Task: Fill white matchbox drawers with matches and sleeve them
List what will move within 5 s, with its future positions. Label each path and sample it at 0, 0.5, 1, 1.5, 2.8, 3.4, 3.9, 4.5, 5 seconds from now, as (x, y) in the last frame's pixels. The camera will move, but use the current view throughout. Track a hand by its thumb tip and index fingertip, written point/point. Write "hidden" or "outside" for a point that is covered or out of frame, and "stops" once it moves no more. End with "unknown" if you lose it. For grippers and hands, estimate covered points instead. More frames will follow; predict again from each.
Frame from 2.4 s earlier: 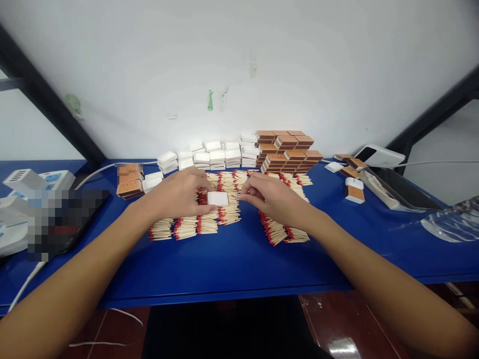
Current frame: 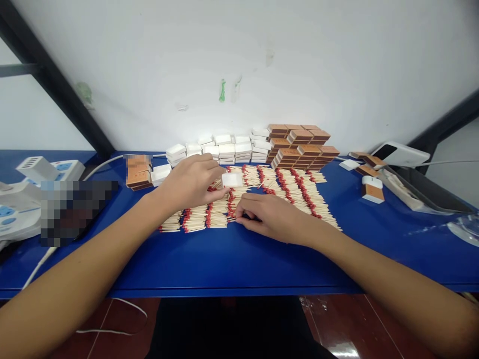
white matchbox drawer: (232, 179) (232, 181) (233, 183) (241, 197) (234, 182) (235, 183) (241, 192) (242, 195) (234, 180)
red-tipped match: (234, 220) (233, 219) (244, 207) hidden hidden hidden hidden hidden hidden
red-tipped match: hidden hidden hidden hidden (248, 229) (246, 235) (248, 197) hidden hidden
left hand: (228, 186)/(222, 178) (228, 187)/(222, 178) (230, 189)/(223, 180) (245, 204)/(231, 197) (231, 190)/(223, 181) (231, 191)/(223, 183) (241, 201)/(228, 191) (247, 205)/(232, 197) (231, 189)/(224, 178)
right hand: (240, 218)/(241, 222) (237, 220)/(234, 222) (242, 209)/(246, 211) (244, 197)/(247, 198) (252, 219)/(254, 222) (252, 233)/(257, 236) (250, 197)/(256, 200) (247, 196)/(253, 197) (251, 222)/(254, 224)

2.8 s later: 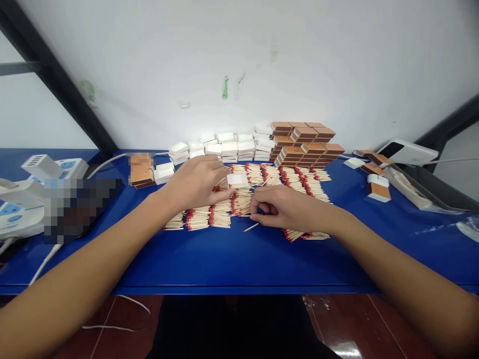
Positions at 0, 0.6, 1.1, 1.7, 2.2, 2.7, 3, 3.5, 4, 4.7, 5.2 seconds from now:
white matchbox drawer: (237, 181) (238, 182) (244, 190) (246, 193) (237, 178) (239, 181) (239, 180) (238, 180) (240, 184) (245, 189) (240, 184)
red-tipped match: (251, 227) (250, 233) (252, 195) hidden hidden hidden hidden hidden hidden hidden hidden
red-tipped match: hidden (253, 220) (253, 220) (253, 220) (253, 220) (246, 216) (245, 216) (247, 218) (251, 213) (251, 192) hidden
left hand: (235, 188)/(227, 179) (235, 189)/(226, 181) (245, 199)/(232, 189) (251, 203)/(236, 195) (235, 187)/(228, 176) (237, 189)/(228, 178) (237, 188)/(228, 178) (236, 188)/(226, 179) (239, 192)/(229, 182) (248, 199)/(235, 190) (238, 191)/(229, 182)
right hand: (256, 218)/(258, 220) (255, 231)/(261, 235) (254, 196)/(259, 198) (251, 195)/(257, 196) (255, 220)/(257, 223) (249, 214)/(250, 215) (249, 213)/(253, 217) (253, 217)/(256, 219) (254, 213)/(258, 217) (254, 192)/(255, 193) (254, 214)/(253, 218)

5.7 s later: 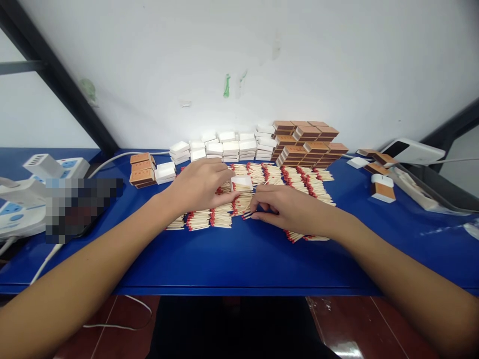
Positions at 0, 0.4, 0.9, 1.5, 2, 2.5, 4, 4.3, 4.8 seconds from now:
white matchbox drawer: (242, 183) (242, 184) (249, 192) (240, 182) stops
red-tipped match: (249, 215) (250, 217) (252, 191) hidden hidden hidden hidden hidden hidden
red-tipped match: hidden hidden hidden hidden hidden (239, 217) (244, 220) (250, 202) hidden
left hand: (239, 192)/(230, 182) (241, 193)/(230, 182) (250, 202)/(238, 191) (237, 190)/(229, 181) (238, 190)/(228, 182) (238, 190)/(230, 182) (238, 191)/(228, 183) (241, 194)/(231, 185) (242, 194)/(232, 183)
right hand: (254, 215)/(256, 217) (253, 214)/(257, 218) (256, 191)/(258, 192) (252, 208)/(249, 208) (251, 212)/(252, 216) (239, 218)/(241, 221) (249, 217)/(254, 220) (253, 201)/(257, 204) (256, 196)/(261, 199)

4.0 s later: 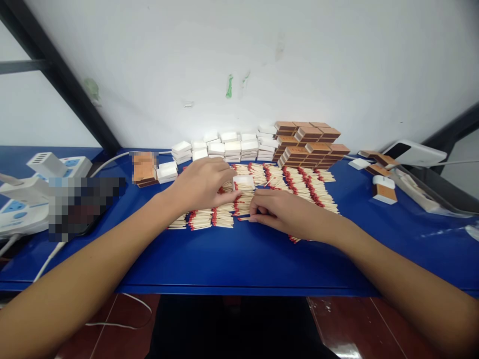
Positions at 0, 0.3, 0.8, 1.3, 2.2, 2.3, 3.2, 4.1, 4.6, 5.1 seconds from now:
red-tipped match: (245, 219) (252, 202) hidden hidden hidden hidden hidden hidden hidden hidden
red-tipped match: hidden hidden hidden hidden (243, 217) (243, 218) (251, 189) hidden hidden hidden
left hand: (240, 191)/(230, 183) (243, 194)/(233, 185) (244, 194)/(234, 183) (240, 189)/(230, 181) (240, 191)/(230, 184) (239, 191)/(230, 184) (250, 197)/(238, 186) (242, 189)/(231, 181) stops
right hand: (251, 217)/(256, 220) (255, 201)/(259, 204) (258, 196)/(263, 199) (259, 204)/(262, 208) (251, 215)/(253, 220) (252, 216)/(255, 221) (260, 190)/(260, 191) (253, 214)/(247, 217) (245, 215)/(242, 220) (245, 214)/(244, 218)

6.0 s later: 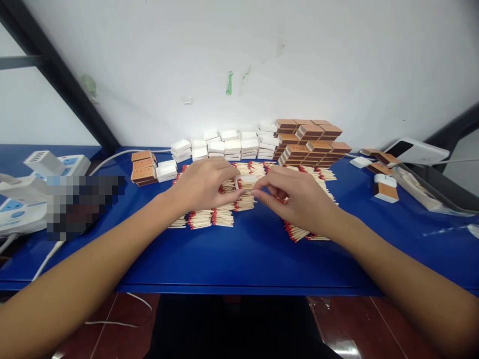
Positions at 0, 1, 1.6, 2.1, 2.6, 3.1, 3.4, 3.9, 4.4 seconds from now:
red-tipped match: hidden (243, 213) (243, 214) (243, 216) (244, 217) (253, 190) hidden hidden hidden
left hand: (247, 191)/(235, 182) (240, 186)/(231, 178) (240, 187)/(231, 179) (240, 189)/(232, 181) (241, 191)/(235, 180) (251, 199)/(240, 189) (252, 198)/(240, 189) (253, 197)/(243, 188) (254, 197)/(248, 185)
right hand: (256, 194)/(254, 197) (248, 212)/(246, 215) (248, 212)/(248, 217) (248, 214)/(250, 218) (248, 216)/(252, 219) (260, 190)/(260, 193) (260, 192)/(260, 193) (262, 189)/(266, 193) (262, 187)/(266, 191)

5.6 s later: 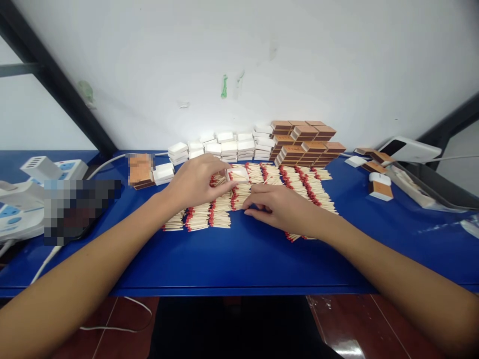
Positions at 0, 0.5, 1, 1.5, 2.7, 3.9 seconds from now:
white matchbox drawer: (238, 175) (239, 178) (244, 185) (248, 189) (245, 186) (242, 182)
red-tipped match: hidden (242, 210) (249, 191) (249, 189) hidden hidden
left hand: (238, 182)/(228, 177) (239, 184)/(233, 174) (245, 194)/(236, 182) (250, 201)/(244, 185) (247, 195)/(240, 185) (241, 190)/(233, 181)
right hand: (249, 211)/(244, 213) (248, 209)/(250, 212) (255, 192)/(258, 194) (256, 189)/(257, 191) (256, 193)/(252, 196) (246, 212)/(249, 216)

